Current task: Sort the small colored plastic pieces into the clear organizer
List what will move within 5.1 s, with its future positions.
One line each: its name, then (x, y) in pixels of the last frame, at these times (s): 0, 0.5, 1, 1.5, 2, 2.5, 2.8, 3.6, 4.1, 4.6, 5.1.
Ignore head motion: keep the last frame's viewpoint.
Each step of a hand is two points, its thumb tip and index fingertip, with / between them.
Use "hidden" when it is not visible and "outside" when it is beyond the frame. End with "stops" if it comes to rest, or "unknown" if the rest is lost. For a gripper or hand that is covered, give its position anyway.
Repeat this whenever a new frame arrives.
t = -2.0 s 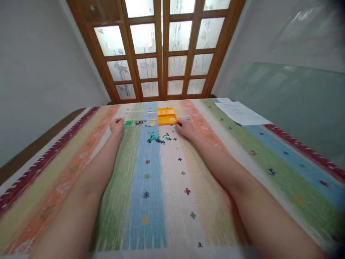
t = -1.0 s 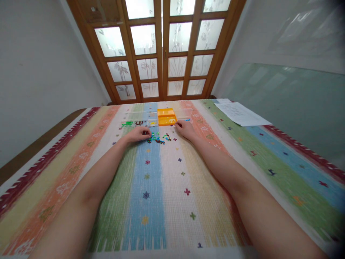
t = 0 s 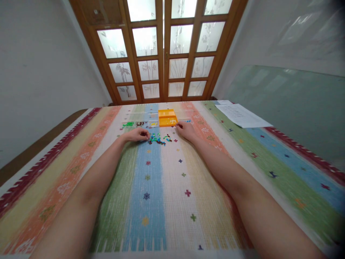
small green plastic piece: (148, 137) (127, 123) (128, 122) hidden hidden hidden hidden hidden hidden hidden hidden
small green plastic piece: hidden hidden hidden hidden (150, 140) (147, 131) (134, 123) hidden hidden hidden hidden
small brown plastic piece: hidden hidden hidden hidden hidden hidden hidden hidden (151, 139) (149, 139) (142, 125)
left hand: (148, 140)/(148, 140) (128, 123)/(127, 122) (128, 123)/(129, 121) (148, 143)/(146, 142) (147, 143)/(148, 143) (147, 136)/(147, 135) (136, 125)/(134, 124) (147, 135)/(146, 135) (150, 142)/(150, 143) (148, 142)/(150, 143) (143, 128)/(142, 128)

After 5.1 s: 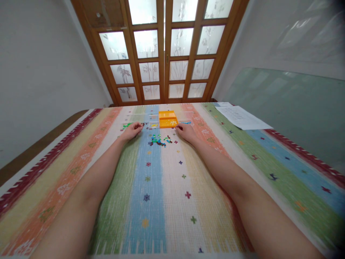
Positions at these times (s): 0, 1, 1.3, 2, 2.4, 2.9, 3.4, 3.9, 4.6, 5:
small green plastic piece: hidden hidden hidden (152, 135) (149, 131) (128, 124) hidden hidden hidden hidden
left hand: (144, 129)/(143, 129) (148, 132)/(150, 131) (151, 135)/(156, 136) (151, 136)/(154, 137) (148, 133)/(150, 132) (128, 124)/(129, 122) (131, 125)/(132, 123) (151, 136)/(153, 134) (151, 137)/(152, 138) (157, 139)/(157, 140)
right hand: (177, 129)/(176, 130) (177, 128)/(176, 130) (177, 128)/(176, 130) (177, 128)/(176, 130) (177, 128)/(176, 130) (177, 128)/(176, 130) (177, 128)/(176, 130) (177, 129)/(176, 130) (169, 139)/(168, 139) (166, 141)/(165, 140)

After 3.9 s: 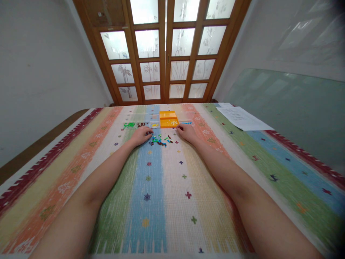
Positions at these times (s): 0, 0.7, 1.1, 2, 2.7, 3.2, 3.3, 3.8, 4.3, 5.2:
small blue plastic piece: hidden hidden hidden (161, 137) (184, 122) hidden hidden hidden hidden hidden
left hand: (151, 135)/(154, 134) (152, 137)/(152, 137) (158, 139)/(157, 140) (155, 137)/(155, 138) (154, 137)/(156, 138) (158, 139)/(162, 138) stops
right hand: (178, 129)/(176, 130) (170, 139)/(169, 139) (166, 141)/(166, 140) (163, 139)/(160, 140) (186, 121)/(184, 122) (177, 126)/(175, 127) (173, 129)/(171, 130) (165, 139)/(160, 139) (166, 138)/(162, 137) (174, 127)/(170, 125)

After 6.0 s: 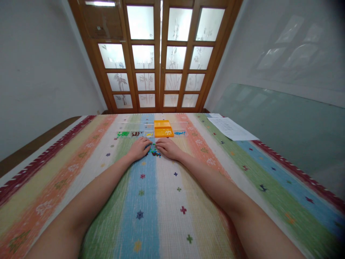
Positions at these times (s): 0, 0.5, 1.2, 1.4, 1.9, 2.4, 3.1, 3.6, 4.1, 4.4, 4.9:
left hand: (151, 147)/(154, 144) (150, 147)/(153, 144) (151, 148)/(155, 145) (152, 148)/(156, 147) (153, 148)/(157, 148) (147, 141)/(151, 140) (118, 131)/(121, 130) (140, 139)/(143, 138) (153, 149)/(157, 146) (153, 149)/(158, 146) (135, 134)/(138, 131)
right hand: (158, 147)/(154, 147) (157, 150)/(153, 149) (158, 146)/(154, 146) (163, 138)/(160, 136) (173, 132)/(169, 132) (168, 135)/(165, 135) (167, 137)/(164, 137) (159, 146)/(156, 143) (161, 143)/(158, 141) (161, 142)/(158, 142) (161, 148)/(158, 150)

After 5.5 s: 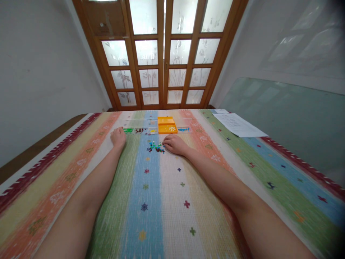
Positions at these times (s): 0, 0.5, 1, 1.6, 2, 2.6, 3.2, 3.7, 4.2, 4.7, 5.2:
left hand: (121, 129)/(124, 129) (142, 134)/(145, 134) (148, 144)/(153, 144) (151, 144)/(152, 144) (153, 144)/(153, 144) (155, 144)/(158, 143) (152, 142)/(154, 143) (150, 142)/(151, 143) (153, 144)/(154, 145) (154, 141)/(155, 140) (157, 142)/(157, 141)
right hand: (165, 145)/(162, 146) (170, 134)/(167, 134) (176, 131)/(172, 130) (175, 136)/(174, 137) (174, 136)/(174, 137) (176, 131)/(174, 125) (162, 145)/(157, 145) (161, 146)/(156, 146) (178, 130)/(174, 126) (172, 134)/(169, 134) (164, 142)/(161, 141)

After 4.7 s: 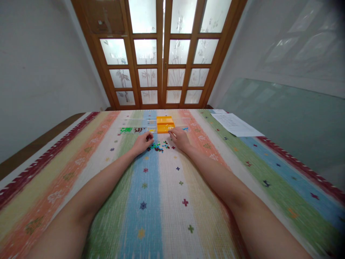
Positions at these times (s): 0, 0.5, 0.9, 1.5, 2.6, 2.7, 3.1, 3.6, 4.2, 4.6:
left hand: (153, 140)/(154, 139) (156, 141)/(156, 140) (152, 140)/(153, 141) (150, 140)/(152, 140) (159, 146)/(163, 145) (158, 144)/(162, 144) (140, 130)/(144, 129) (136, 130)/(139, 129) (155, 142)/(158, 140) (158, 145)/(161, 143)
right hand: (171, 133)/(168, 133) (163, 141)/(160, 140) (161, 143)/(159, 144) (159, 145)/(154, 144) (171, 132)/(168, 133) (171, 133)/(168, 134) (170, 134)/(167, 134) (167, 139)/(165, 139) stops

